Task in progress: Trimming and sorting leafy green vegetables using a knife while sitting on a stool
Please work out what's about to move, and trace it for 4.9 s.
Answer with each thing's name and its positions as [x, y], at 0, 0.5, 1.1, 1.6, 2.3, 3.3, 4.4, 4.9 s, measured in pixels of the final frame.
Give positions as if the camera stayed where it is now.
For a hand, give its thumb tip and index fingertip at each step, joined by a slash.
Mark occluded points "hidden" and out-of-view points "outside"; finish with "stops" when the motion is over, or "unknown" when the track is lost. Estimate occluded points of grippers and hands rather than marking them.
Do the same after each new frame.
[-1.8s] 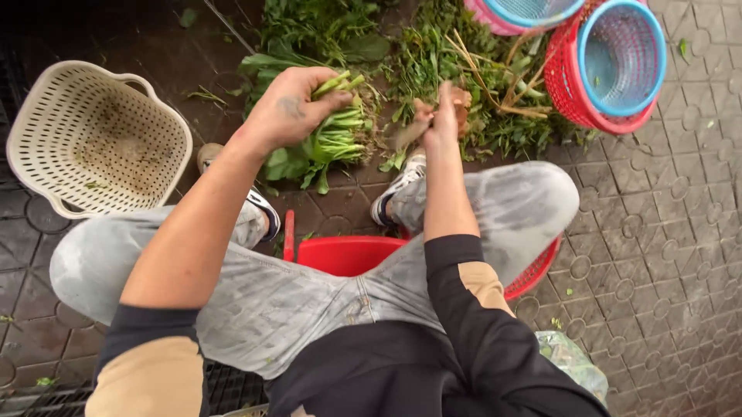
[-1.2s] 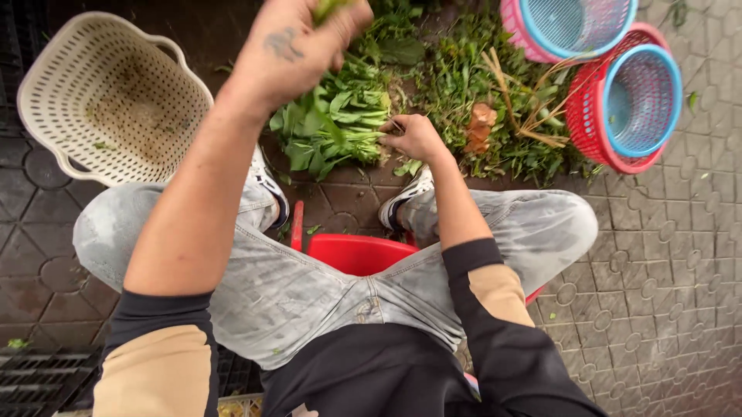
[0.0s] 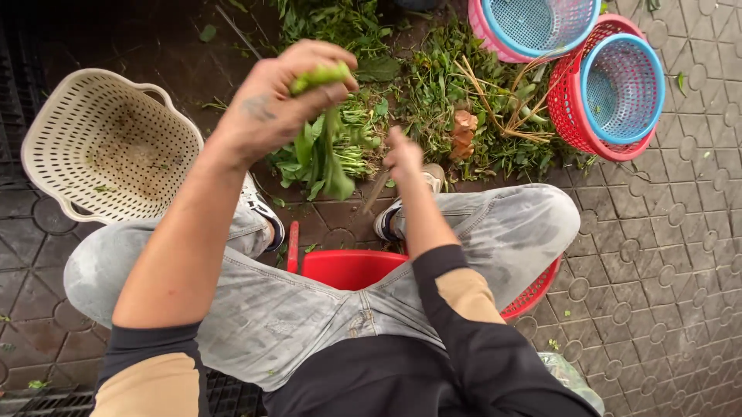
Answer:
knife with wooden handle: [381, 180] [386, 177] [394, 173] [404, 125] [401, 144] [394, 184] [394, 164] [379, 173]
bunch of leafy greens: [320, 116] [280, 94] [306, 140] [318, 134] [229, 70] [333, 135] [267, 82] [260, 84]
left hand: [346, 92]/[353, 90] [324, 53]/[319, 30] [350, 128]/[347, 136] [370, 123]/[364, 131] [268, 12]/[260, 2] [367, 141]/[358, 144] [315, 57]/[297, 63] [314, 63]/[301, 48]
right hand: [393, 125]/[384, 138] [375, 127]/[378, 125] [412, 113]/[372, 107] [458, 73]/[429, 66] [369, 134]/[377, 127] [383, 132]/[382, 120] [366, 163]/[359, 157] [358, 176]/[358, 169]

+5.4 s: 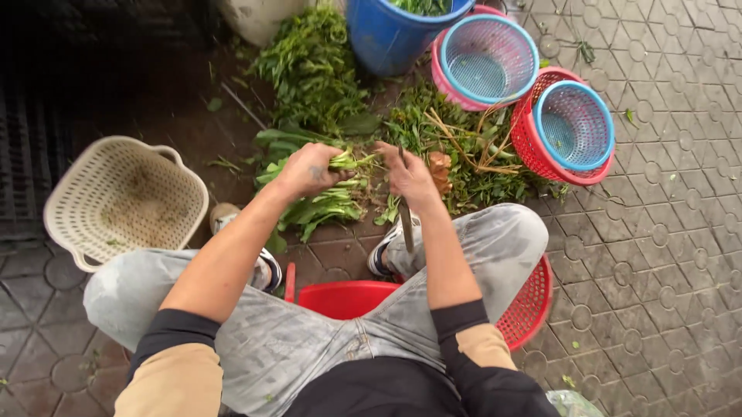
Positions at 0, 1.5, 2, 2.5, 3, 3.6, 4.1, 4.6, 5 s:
knife with wooden handle: [403, 199] [377, 219] [399, 180] [393, 190] [371, 220] [383, 207] [473, 147] [483, 130] [473, 106]
bunch of leafy greens: [313, 180] [264, 131] [266, 132] [305, 169] [302, 184] [299, 181] [298, 166] outside outside
left hand: [349, 173]/[342, 169] [287, 94]/[285, 92] [311, 133]/[297, 128] [342, 178]/[335, 171] [333, 193]/[324, 196] [334, 191]/[327, 192] [284, 108]/[288, 103] outside [263, 7]/[250, 32]
right hand: [389, 150]/[379, 146] [347, 210]/[345, 205] [360, 182]/[365, 177] [359, 155]/[363, 145] [351, 174]/[345, 160] [347, 177]/[345, 177] [515, 64]/[501, 56] [527, 62]/[502, 56] [548, 44]/[502, 27]

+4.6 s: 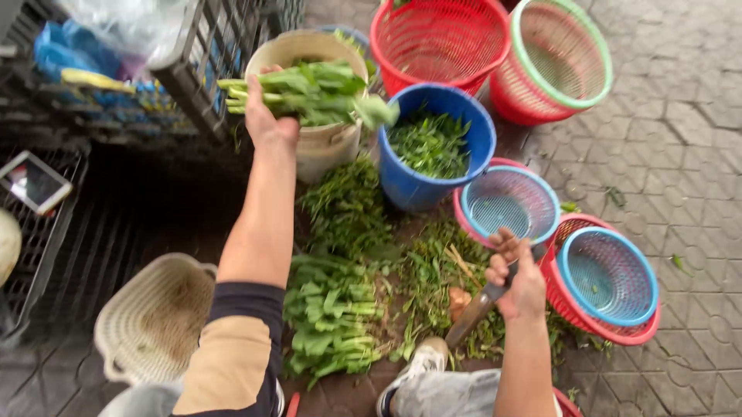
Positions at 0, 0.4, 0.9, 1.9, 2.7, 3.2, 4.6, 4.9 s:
knife with wooden handle: [485, 297] [472, 276] [394, 265] [391, 346] [364, 358] [400, 313] [393, 347] [371, 349]
left hand: [250, 74]/[262, 69] [303, 174]/[292, 186] [266, 261]/[279, 245] [281, 280]/[282, 261] [340, 312]/[341, 318] [366, 307]/[367, 319] [342, 304]/[343, 306] [354, 315]/[353, 316]
right hand: [524, 239]/[500, 231] [538, 231]/[496, 211] [381, 272]/[373, 263] [372, 346]/[372, 339] [353, 317]/[363, 292] [378, 303]/[377, 302] [399, 304]/[375, 312] [379, 296]/[369, 297]

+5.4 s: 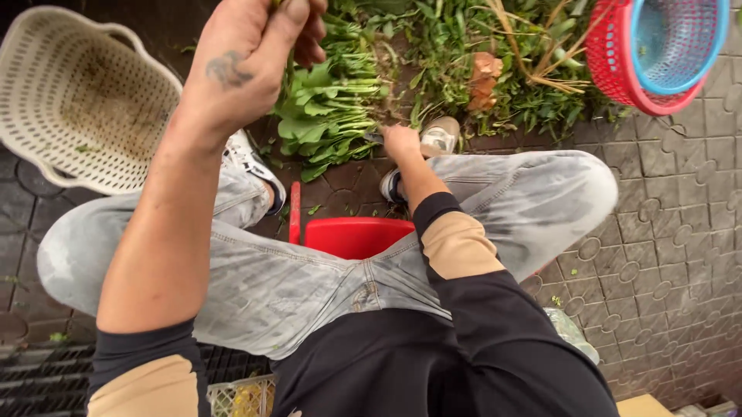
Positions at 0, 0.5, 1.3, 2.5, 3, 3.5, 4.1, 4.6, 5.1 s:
knife with wooden handle: [400, 141] [436, 95] [455, 119] [406, 147] [377, 160] [421, 128] [412, 147] [451, 107] [392, 142]
bunch of leafy greens: [290, 52] [306, 96] [292, 85] [310, 48] [231, 28] [252, 36] [320, 96] [337, 106] [236, 49]
left hand: [303, 2]/[322, 17] [363, 100]/[354, 92] [350, 84]/[354, 76] [329, 15]/[333, 30] outside outside [373, 89]/[367, 92] [389, 79]/[376, 85] outside
right hand: [396, 139]/[382, 130] [407, 109]/[403, 98] [417, 93]/[418, 78] [412, 99]/[405, 108] [364, 139]/[376, 137] [382, 88]/[386, 83] [428, 89]/[404, 74] [462, 27]/[461, 10] [369, 135]/[366, 133]

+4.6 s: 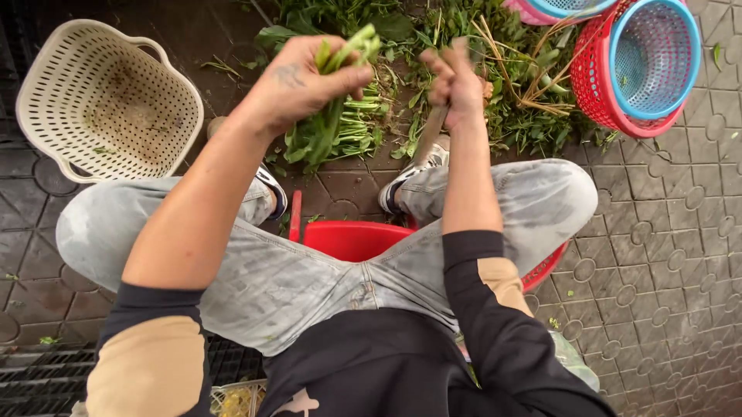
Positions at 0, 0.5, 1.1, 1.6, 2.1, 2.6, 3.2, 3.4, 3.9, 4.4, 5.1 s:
knife with wooden handle: [436, 118] [386, 159] [416, 127] [386, 133] [411, 112] [395, 151] [410, 111] [427, 137] [392, 151] [390, 143] [403, 118]
bunch of leafy greens: [327, 98] [241, 32] [317, 103] [309, 103] [316, 106] [241, 36] [294, 99] [313, 120] [317, 122] [326, 108] [239, 34]
left hand: [373, 76]/[362, 81] outside [359, 120]/[353, 101] [345, 92]/[335, 82] [358, 107]/[347, 101] outside/[277, 25] [340, 90]/[327, 94] [347, 125]/[343, 111] [354, 133]/[349, 125] [358, 125]/[343, 103] outside
right hand: [442, 46]/[443, 36] [364, 152]/[361, 150] [371, 123]/[369, 103] [401, 87]/[374, 78] [474, 68]/[441, 75] [375, 143]/[372, 142] [379, 109]/[376, 102] [395, 100]/[396, 92] [422, 82]/[406, 74] [387, 92]/[384, 87] [385, 109]/[386, 104]

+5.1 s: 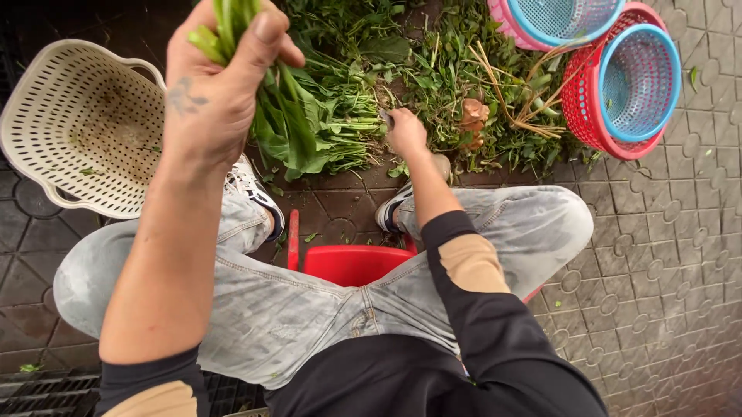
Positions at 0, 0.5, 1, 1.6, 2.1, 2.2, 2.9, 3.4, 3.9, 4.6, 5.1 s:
knife with wooden handle: [406, 137] [400, 121] [441, 184] [394, 183] [409, 166] [409, 169] [395, 118] [392, 143] [403, 175] [386, 174] [366, 137]
bunch of leafy greens: [267, 87] [272, 74] [302, 118] [321, 126] [315, 103] [302, 90] [288, 74] [282, 80] [310, 138] [330, 158] [281, 113]
left hand: [275, 15]/[274, 20] [310, 33]/[281, 47] [347, 129]/[345, 117] [360, 135]/[353, 126] [368, 117]/[362, 105] [360, 94]/[347, 81] [352, 79]/[323, 73] [340, 82]/[300, 83] [351, 150]/[349, 129] [369, 162]/[356, 156] [313, 80]/[305, 62]
right hand: [388, 128]/[389, 122] [379, 129]/[382, 127] [472, 117]/[431, 113] [412, 116]/[409, 107] [424, 116]/[416, 121] [389, 127]/[387, 122] [372, 121]/[382, 108] [361, 124]/[358, 119] [380, 128]/[382, 126] [419, 107]/[398, 103] [354, 136]/[359, 135]

